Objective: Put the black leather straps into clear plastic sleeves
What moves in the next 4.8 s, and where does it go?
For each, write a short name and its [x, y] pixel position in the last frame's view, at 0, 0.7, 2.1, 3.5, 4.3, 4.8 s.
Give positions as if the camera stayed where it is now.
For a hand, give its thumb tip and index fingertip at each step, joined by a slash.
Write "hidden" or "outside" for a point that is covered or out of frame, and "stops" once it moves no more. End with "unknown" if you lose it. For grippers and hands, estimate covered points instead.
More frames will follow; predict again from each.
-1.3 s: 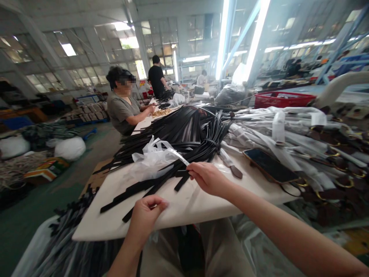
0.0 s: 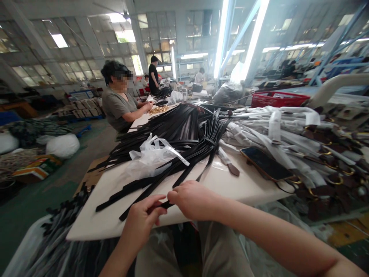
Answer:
black leather strap: [203, 174] [206, 176] [165, 211] [152, 190] [154, 198] hidden
clear plastic sleeve: [160, 223] [165, 212] hidden hidden [154, 195] hidden
left hand: [164, 208]/[167, 198] [167, 215]/[172, 198] [149, 209]/[149, 192] [149, 182]/[149, 165] [149, 190]/[147, 206] unknown
right hand: [178, 206]/[174, 203] [182, 208]/[179, 206] [178, 203]/[181, 203] [152, 187]/[162, 191] [160, 187]/[169, 191] unknown

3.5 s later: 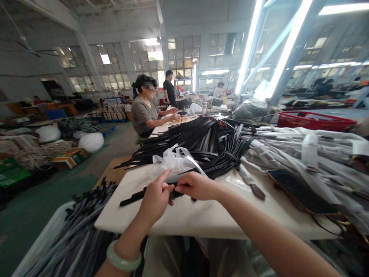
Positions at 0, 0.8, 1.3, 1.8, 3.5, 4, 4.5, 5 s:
black leather strap: [176, 193] [178, 200] hidden hidden hidden hidden hidden hidden
clear plastic sleeve: hidden hidden hidden hidden [220, 214] [196, 222] [183, 249] [147, 241]
left hand: [173, 185]/[173, 168] [174, 192]/[170, 208] unknown
right hand: [175, 190]/[185, 196] [184, 191]/[192, 198] unknown

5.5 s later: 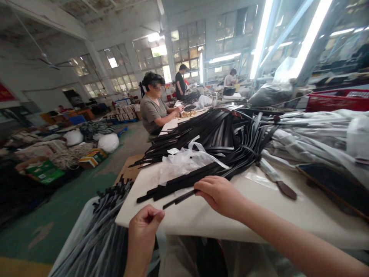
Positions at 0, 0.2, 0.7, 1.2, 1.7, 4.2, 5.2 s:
black leather strap: [222, 178] [225, 175] [233, 181] [238, 188] [235, 189] [232, 218] [193, 256]
clear plastic sleeve: [161, 242] [169, 242] [174, 240] [181, 233] [182, 232] [248, 204] hidden
left hand: [163, 209]/[159, 219] [171, 207]/[172, 211] [175, 211]/[175, 220] [182, 213]/[178, 223] [184, 216]/[182, 221] unknown
right hand: [197, 192]/[194, 192] [200, 186]/[190, 182] [202, 196]/[199, 198] [202, 206]/[204, 210] [202, 212]/[203, 212] [194, 250]/[197, 246] unknown

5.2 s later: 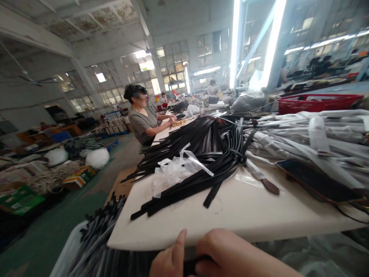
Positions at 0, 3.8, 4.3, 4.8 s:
clear plastic sleeve: hidden [219, 245] [198, 239] [160, 252]
left hand: outside/[186, 228] [224, 240]/[215, 229] [199, 229]/[194, 231] [158, 234]/[153, 234]

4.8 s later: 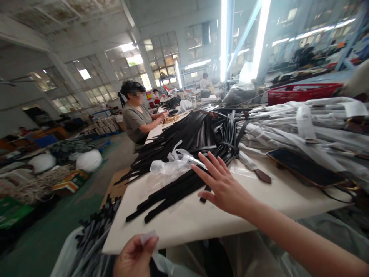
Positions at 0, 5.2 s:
left hand: [155, 237]/[150, 237] [178, 168]/[190, 160]

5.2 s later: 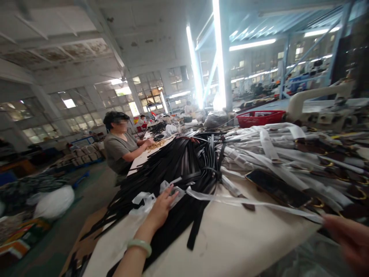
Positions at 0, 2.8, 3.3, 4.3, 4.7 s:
black leather strap: hidden [176, 234] [177, 246] [185, 244] outside
left hand: [164, 206]/[177, 194] outside outside outside unknown

